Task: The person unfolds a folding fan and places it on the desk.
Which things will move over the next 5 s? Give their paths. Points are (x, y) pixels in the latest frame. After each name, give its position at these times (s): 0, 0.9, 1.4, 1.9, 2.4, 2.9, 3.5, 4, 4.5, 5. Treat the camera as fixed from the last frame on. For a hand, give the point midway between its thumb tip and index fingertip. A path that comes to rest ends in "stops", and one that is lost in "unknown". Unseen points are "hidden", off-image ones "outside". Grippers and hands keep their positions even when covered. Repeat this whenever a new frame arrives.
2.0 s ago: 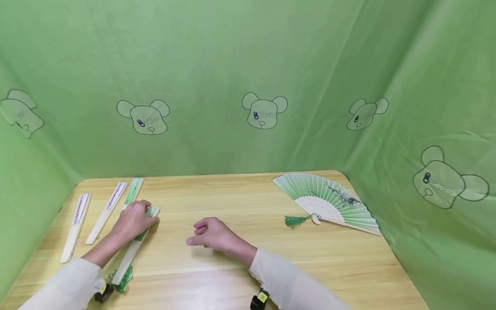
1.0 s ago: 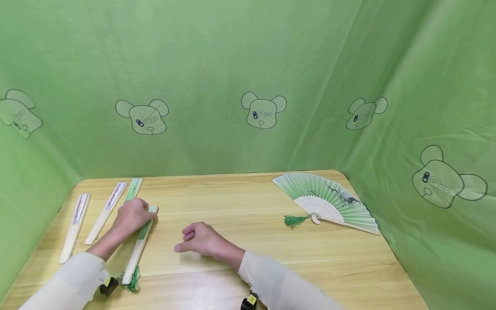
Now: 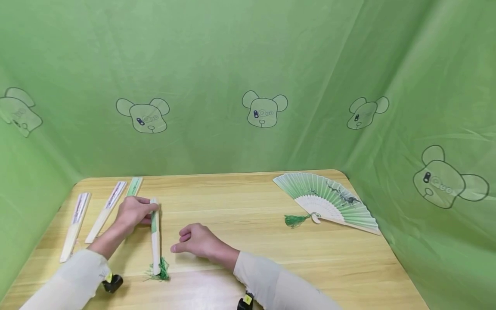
green folding fan with tassel: (156, 235) (166, 232) (171, 230) (176, 229) (183, 225) (186, 222) (187, 219) (188, 218) (190, 212) (191, 211)
left hand: (169, 205) (172, 203) (174, 202) (179, 199) (185, 198) (190, 201) (191, 199) stops
right hand: (189, 240) (187, 239) (189, 239) (194, 239) (201, 236) (204, 231) (205, 228) (206, 228) (210, 225) (212, 224)

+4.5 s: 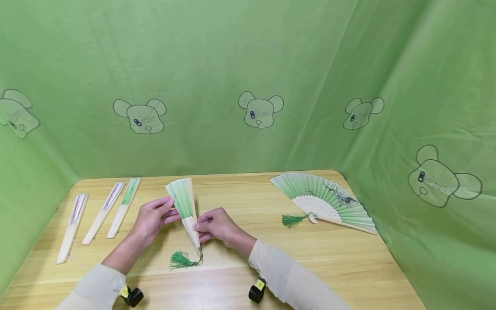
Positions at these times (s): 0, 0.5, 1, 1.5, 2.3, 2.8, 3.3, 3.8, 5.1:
green folding fan with tassel: (187, 213) (188, 211) (188, 211) (188, 209) (190, 205) (192, 204) (192, 203) (193, 202) (195, 196)
right hand: (207, 225) (209, 225) (209, 222) (210, 219) (214, 217) (217, 218) (218, 217) (220, 215) (226, 211)

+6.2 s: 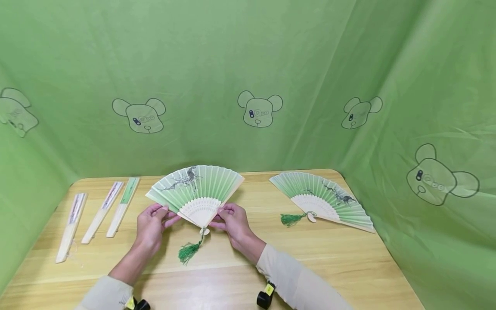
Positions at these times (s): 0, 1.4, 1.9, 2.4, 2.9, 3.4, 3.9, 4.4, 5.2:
green folding fan with tassel: (198, 193) (203, 187) (206, 184) (207, 183) (208, 182) (207, 182) (208, 188) (215, 192) (219, 193)
left hand: (182, 205) (183, 204) (183, 202) (183, 203) (181, 205) (181, 208) (182, 212) (189, 212) (192, 208)
right hand: (230, 209) (239, 205) (241, 202) (242, 202) (244, 204) (244, 204) (245, 210) (250, 213) (254, 212)

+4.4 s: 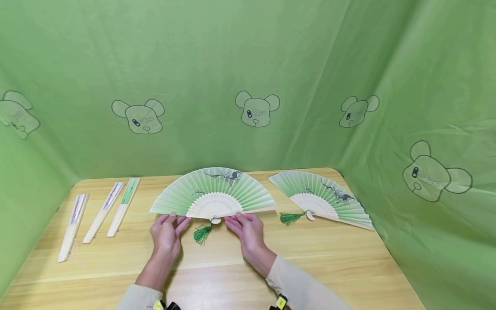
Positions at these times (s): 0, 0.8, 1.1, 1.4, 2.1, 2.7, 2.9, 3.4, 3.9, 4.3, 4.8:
green folding fan with tassel: (214, 191) (218, 192) (220, 193) (223, 193) (227, 192) stops
left hand: (189, 211) (192, 208) (192, 207) (195, 207) (198, 206) (194, 207) stops
right hand: (249, 212) (253, 211) (254, 212) (257, 212) (261, 210) (265, 210) stops

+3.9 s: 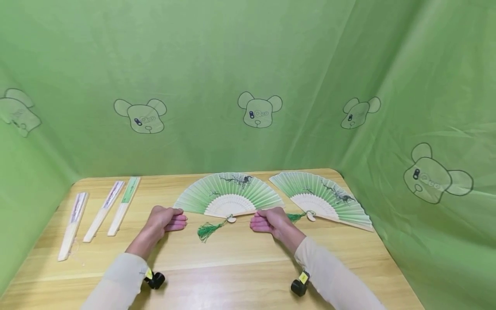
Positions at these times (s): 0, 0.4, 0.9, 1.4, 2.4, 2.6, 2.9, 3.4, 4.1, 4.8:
left hand: (196, 211) (196, 212) (196, 211) (190, 211) (172, 213) (168, 212) (164, 208) (154, 201) (146, 190) (143, 193)
right hand: (267, 212) (267, 212) (267, 212) (267, 215) (255, 220) (250, 220) (242, 220) (227, 219) (215, 220) (201, 219)

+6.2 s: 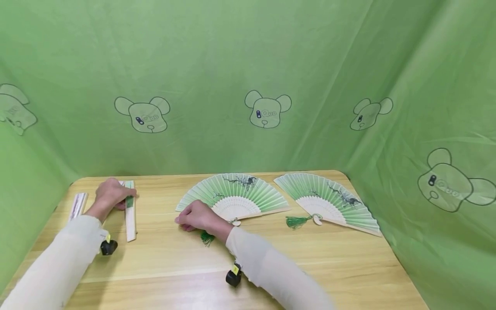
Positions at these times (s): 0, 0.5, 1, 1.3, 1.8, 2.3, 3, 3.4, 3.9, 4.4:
green folding fan without tassel: (130, 209) (135, 210) (141, 210) (144, 212) (147, 212) (154, 212) stops
left hand: (147, 196) (149, 195) (155, 195) (157, 194) (161, 196) (166, 197) (167, 197) (167, 201) stops
right hand: (190, 221) (184, 220) (177, 219) (174, 219) stops

